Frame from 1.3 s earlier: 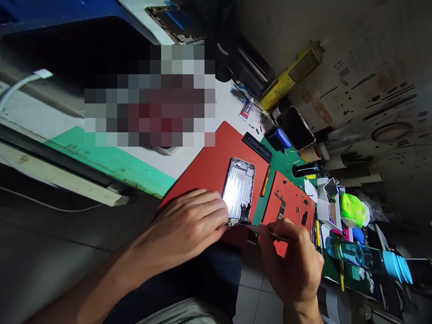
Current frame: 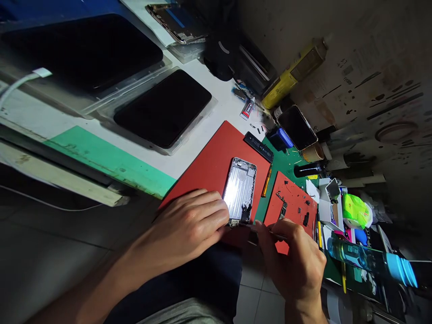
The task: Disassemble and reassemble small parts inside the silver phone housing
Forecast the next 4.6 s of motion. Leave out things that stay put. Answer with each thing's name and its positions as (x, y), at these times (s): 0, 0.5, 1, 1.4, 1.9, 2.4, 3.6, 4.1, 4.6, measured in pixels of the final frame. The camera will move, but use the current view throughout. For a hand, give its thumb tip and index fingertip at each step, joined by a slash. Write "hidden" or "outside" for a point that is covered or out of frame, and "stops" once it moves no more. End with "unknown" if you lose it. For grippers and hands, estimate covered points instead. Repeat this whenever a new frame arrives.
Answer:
silver phone housing: (240, 192) (240, 192) (238, 196) (240, 196) (248, 201) (241, 192) (238, 191) (239, 192) (241, 193)
silver screwdriver with red cap: (267, 233) (263, 232) (264, 236) (273, 273) (250, 320) outside (330, 266) (313, 228) (314, 233)
left hand: (222, 217)/(220, 230) (216, 218)/(220, 231) (220, 222)/(220, 228) (229, 213)/(221, 209) (242, 217)/(218, 216) (236, 204)/(219, 196) (226, 211)/(217, 199) unknown
right hand: (265, 225)/(269, 239) (262, 231)/(264, 244) (263, 234)/(263, 240) (281, 276)/(276, 265) (265, 305)/(254, 293) outside (337, 280)/(315, 274) (318, 234)/(307, 235) (298, 228)/(292, 231)

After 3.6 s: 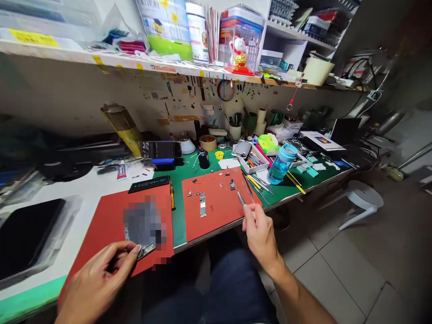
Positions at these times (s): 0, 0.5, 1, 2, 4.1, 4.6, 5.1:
silver phone housing: (143, 230) (143, 230) (143, 230) (137, 231) (145, 241) (140, 240) (138, 241)
silver screwdriver with red cap: (242, 202) (239, 187) stops
L-shaped phone logic board: (203, 203) (203, 203) (203, 203) (206, 203) (195, 205) (193, 204) (191, 204)
right hand: (244, 206)/(243, 216) (242, 188)/(241, 195) (205, 205)/(215, 207) (207, 209)/(214, 216) (202, 209)/(203, 211) (196, 212)/(202, 214) (193, 210)/(201, 214)

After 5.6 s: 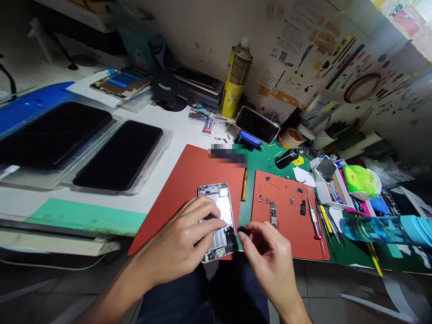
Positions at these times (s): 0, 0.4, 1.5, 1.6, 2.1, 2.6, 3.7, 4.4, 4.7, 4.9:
left hand: (213, 225)/(231, 225) (215, 230)/(234, 226) (217, 223)/(231, 224) (217, 223)/(231, 224) (222, 223)/(227, 231) (215, 234)/(225, 240) (215, 233)/(226, 240) (217, 233)/(224, 242) stops
right hand: (247, 231)/(244, 232) (237, 231)/(229, 234) (236, 230)/(229, 225) (236, 230)/(228, 230) (237, 231)/(230, 237) (237, 227)/(232, 231) stops

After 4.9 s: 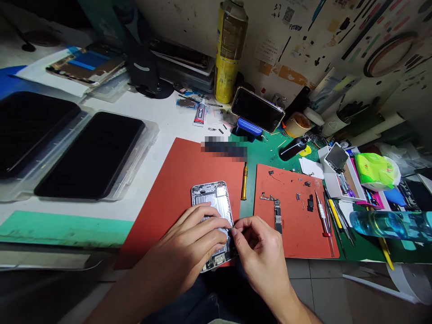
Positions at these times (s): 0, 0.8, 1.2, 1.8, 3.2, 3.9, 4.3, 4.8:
left hand: (216, 238)/(224, 248) (218, 236)/(227, 244) (212, 237)/(225, 248) (212, 238)/(226, 244) (209, 255)/(229, 250) (226, 257)/(233, 250) (224, 259)/(235, 245) (217, 234)/(231, 226)
right hand: (237, 229)/(232, 235) (238, 228)/(230, 234) (239, 228)/(231, 234) (239, 227)/(231, 233) (240, 229)/(235, 236) (241, 229)/(234, 233) (281, 223)/(282, 227) (280, 224)/(280, 231)

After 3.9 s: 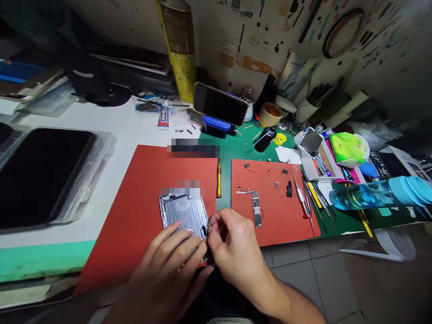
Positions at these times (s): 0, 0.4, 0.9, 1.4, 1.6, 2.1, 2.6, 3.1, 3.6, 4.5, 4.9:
silver phone housing: (186, 227) (188, 231) (187, 232) (187, 232) (186, 232) (182, 234) stops
L-shaped phone logic board: (257, 207) (257, 207) (257, 207) (259, 208) (232, 219) (203, 223) (202, 225) (203, 218) (200, 213) stops
left hand: (202, 259)/(208, 250) (200, 261)/(210, 245) (189, 238)/(201, 227) (189, 241)/(203, 234) (189, 240)/(198, 242) (186, 245)/(196, 249) (184, 245)/(195, 250) (182, 245)/(194, 251) (184, 248)/(193, 256) (183, 248)/(194, 253) (182, 247)/(195, 245)
right hand: (217, 228)/(208, 234) (258, 215)/(262, 219) (259, 216)/(261, 222) (253, 217)/(258, 221) (229, 228)/(233, 229) (204, 226)/(208, 237) (203, 229)/(208, 240) (204, 217)/(207, 228) (201, 211)/(204, 221) (194, 212)/(201, 224) (194, 212)/(200, 224)

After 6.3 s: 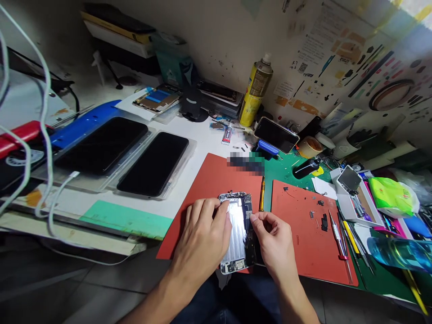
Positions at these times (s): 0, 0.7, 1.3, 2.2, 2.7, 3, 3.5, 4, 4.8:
right hand: (251, 213)/(249, 226) (247, 214)/(246, 228) (241, 219)/(245, 227) (247, 222)/(246, 228) (249, 221)/(248, 228) (249, 219)/(248, 226) (264, 230)/(251, 226) (266, 244)/(252, 235) (252, 223)/(248, 221)

